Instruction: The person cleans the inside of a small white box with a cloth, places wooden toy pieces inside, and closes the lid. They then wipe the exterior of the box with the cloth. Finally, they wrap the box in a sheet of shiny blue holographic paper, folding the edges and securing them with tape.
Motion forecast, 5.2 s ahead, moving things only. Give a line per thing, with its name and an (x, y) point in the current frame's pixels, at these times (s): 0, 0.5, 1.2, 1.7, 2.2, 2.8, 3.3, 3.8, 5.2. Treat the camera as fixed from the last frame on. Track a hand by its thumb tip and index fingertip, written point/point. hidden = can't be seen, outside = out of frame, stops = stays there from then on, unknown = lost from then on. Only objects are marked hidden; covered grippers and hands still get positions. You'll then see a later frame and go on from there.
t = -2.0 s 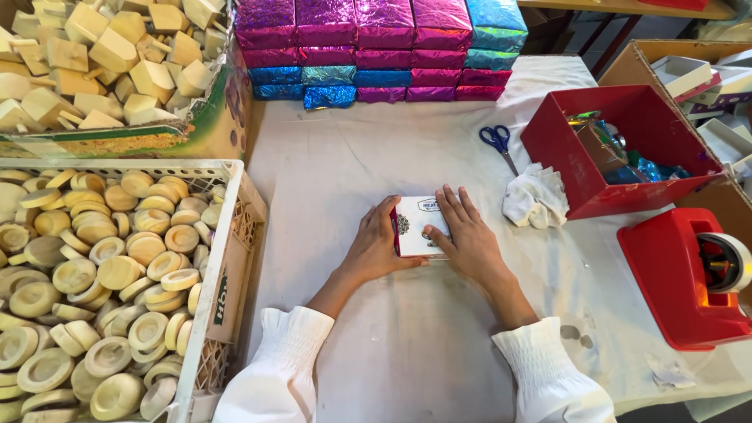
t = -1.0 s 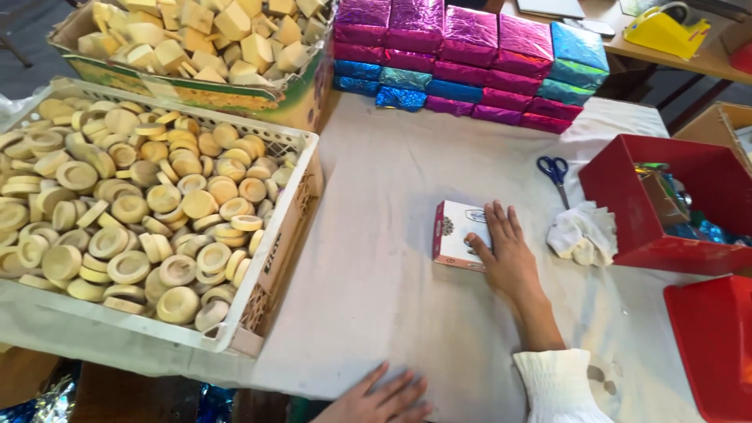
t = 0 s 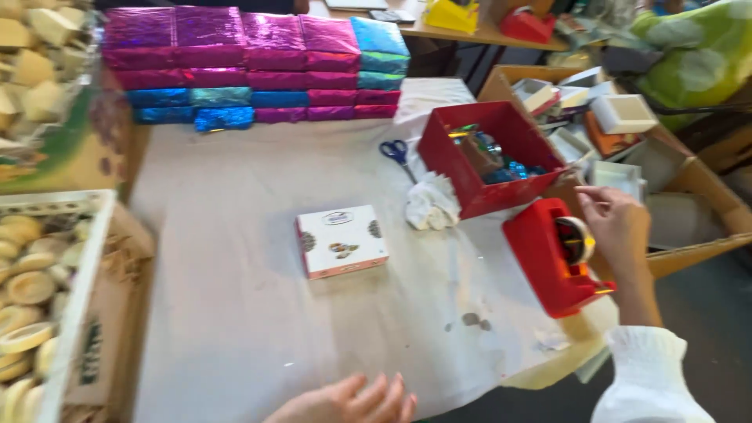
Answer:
brown tape roll: (479, 155) (479, 155) (541, 117) (549, 117) (544, 122) stops
right hand: (581, 194)/(580, 187) (478, 164)/(489, 153) (530, 132)/(546, 124) (536, 136)/(549, 131) (538, 139)/(553, 135) (539, 139)/(554, 137) (537, 138)/(551, 136) stops

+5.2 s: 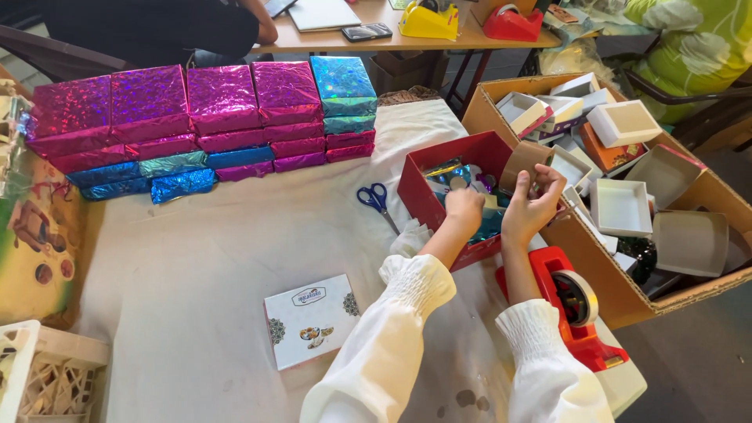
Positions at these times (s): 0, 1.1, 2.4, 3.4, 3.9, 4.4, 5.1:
brown tape roll: (525, 167) (517, 168) (529, 179) (537, 178) (538, 178) (572, 173) (568, 169)
left hand: (474, 213)/(477, 209) (92, 237)/(66, 241) (501, 237)/(496, 230) (499, 228)/(498, 219) (495, 214)/(490, 206) (498, 197)/(483, 199) (499, 199)/(484, 191)
right hand: (525, 171)/(538, 169) (523, 178)/(522, 176) (525, 182)/(541, 173) (534, 178)/(551, 171) (536, 178)/(552, 173) (572, 176)/(588, 172) (565, 174)/(583, 167)

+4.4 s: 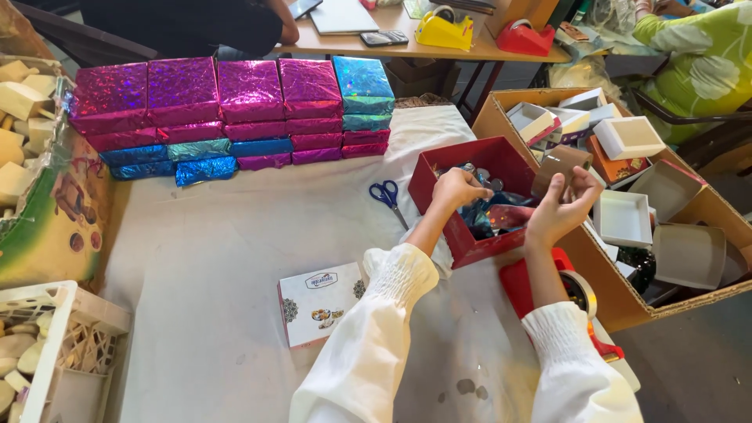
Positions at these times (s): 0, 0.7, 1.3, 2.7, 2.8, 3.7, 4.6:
brown tape roll: (560, 172) (555, 166) (542, 174) (517, 187) (513, 192) hidden hidden
blue holographic wrapping sheet: hidden hidden hidden (481, 213) (479, 216) (483, 188) (500, 199)
left hand: (492, 195)/(478, 196) (492, 196)/(479, 188) (478, 189)/(472, 185) (479, 194)/(476, 193) (480, 196)/(477, 195) (474, 137)/(473, 133) (462, 226)/(474, 206)
right hand: (561, 175)/(576, 171) (553, 170)/(569, 164) (529, 201)/(499, 187) (513, 216)/(486, 202) (508, 217)/(488, 209) (516, 208)/(507, 204) (525, 206)/(514, 199)

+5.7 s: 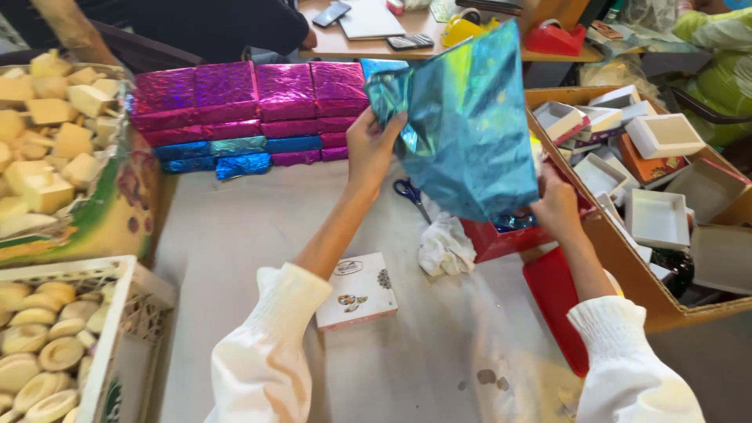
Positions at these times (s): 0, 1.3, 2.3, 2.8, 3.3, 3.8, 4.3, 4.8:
brown tape roll: hidden hidden (516, 207) (524, 213) (530, 217) (480, 115) (508, 201) (504, 197)
blue holographic wrapping sheet: (461, 123) (468, 210) (433, 200) (378, 184) (457, 207) (472, 191) (450, 202) (400, 249)
blue holographic foil piece: hidden (513, 264) (451, 258) (539, 233) (674, 119) (548, 157) (539, 194) (537, 191)
left hand: (402, 114)/(402, 110) (437, 191)/(440, 179) (393, 183)/(405, 186) (319, 154)/(318, 145) (524, 217)/(528, 208) (503, 140)/(492, 127) (506, 208)/(505, 202) (361, 178)/(368, 182)
right hand: (532, 192)/(534, 170) (492, 234)/(479, 207) (490, 249)/(492, 231) (578, 226)/(593, 212) (657, 162)/(663, 149) (541, 194)/(539, 176) (570, 200)/(566, 192) (423, 213)/(414, 199)

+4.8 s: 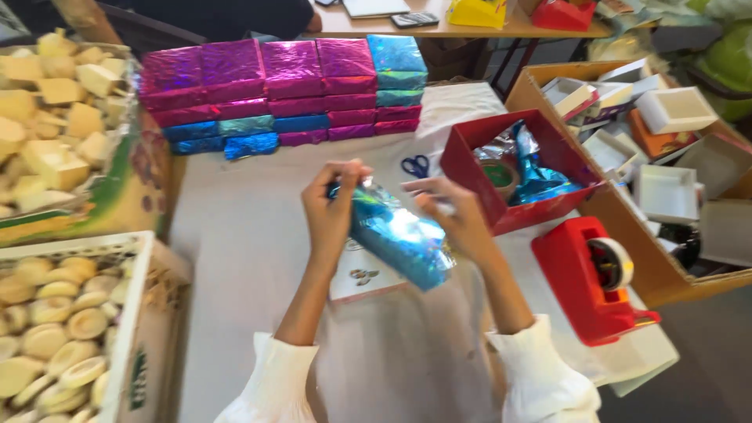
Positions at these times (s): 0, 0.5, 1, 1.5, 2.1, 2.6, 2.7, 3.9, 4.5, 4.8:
blue holographic wrapping sheet: (396, 235) (323, 278) (335, 258) (349, 269) (364, 243) (354, 229) (350, 227) (364, 237) (360, 186) (358, 190)
small white paper scrap: hidden hidden hidden hidden hidden hidden hidden (440, 223) (415, 242) (417, 236)
left hand: (355, 165)/(362, 169) (275, 210)/(279, 208) (265, 192)/(278, 190) (311, 229)/(303, 212) (330, 247)/(324, 218) (313, 256)/(330, 220) (328, 257)/(323, 219) (293, 244)/(300, 228) (359, 246)/(344, 218) (362, 262)/(350, 245)
right hand: (418, 199)/(409, 185) (345, 250)/(340, 238) (367, 255)/(362, 235) (377, 241)/(381, 230) (381, 240)/(385, 233) (372, 250)/(371, 237) (377, 257)/(362, 248) (461, 218)/(461, 217) (428, 232)/(428, 234) (433, 226)/(432, 225)

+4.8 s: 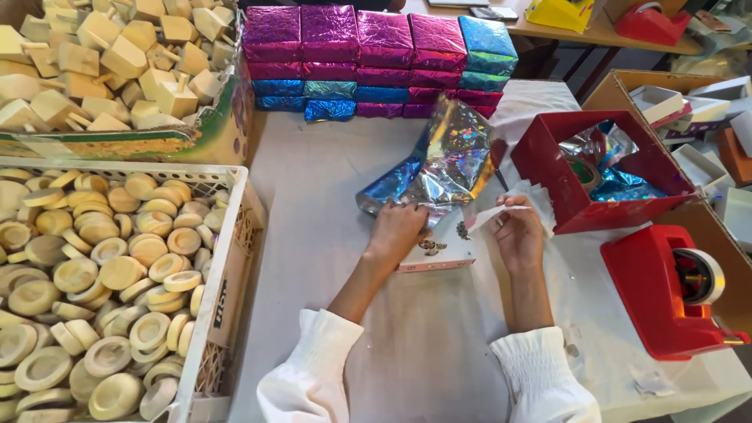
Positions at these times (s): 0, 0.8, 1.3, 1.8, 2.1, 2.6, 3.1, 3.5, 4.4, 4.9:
small white printed box: (436, 243) (436, 243) (429, 237) (437, 240) (490, 206) (485, 199) (480, 200) (468, 203) (471, 202) (449, 224)
blue holographic wrapping sheet: (437, 165) (416, 160) (393, 167) (394, 172) (395, 165) (431, 178) (426, 178) (445, 216) (450, 198) (413, 192)
left hand: (431, 235)/(421, 217) (401, 210)/(400, 213) (399, 215)/(385, 220) (392, 213)/(382, 215) (386, 220)/(378, 219) (415, 227)/(420, 214) (415, 232)/(408, 216) (420, 219)/(420, 195) (425, 194)/(406, 162) (379, 218)/(383, 197)
right hand: (512, 207)/(511, 206) (577, 199)/(639, 198) (446, 229)/(462, 222) (452, 233)/(472, 212) (501, 206)/(527, 190) (503, 199)/(521, 188) (495, 202)/(522, 189) (484, 209)/(510, 196) (476, 217)/(494, 200) (462, 243)/(476, 209)

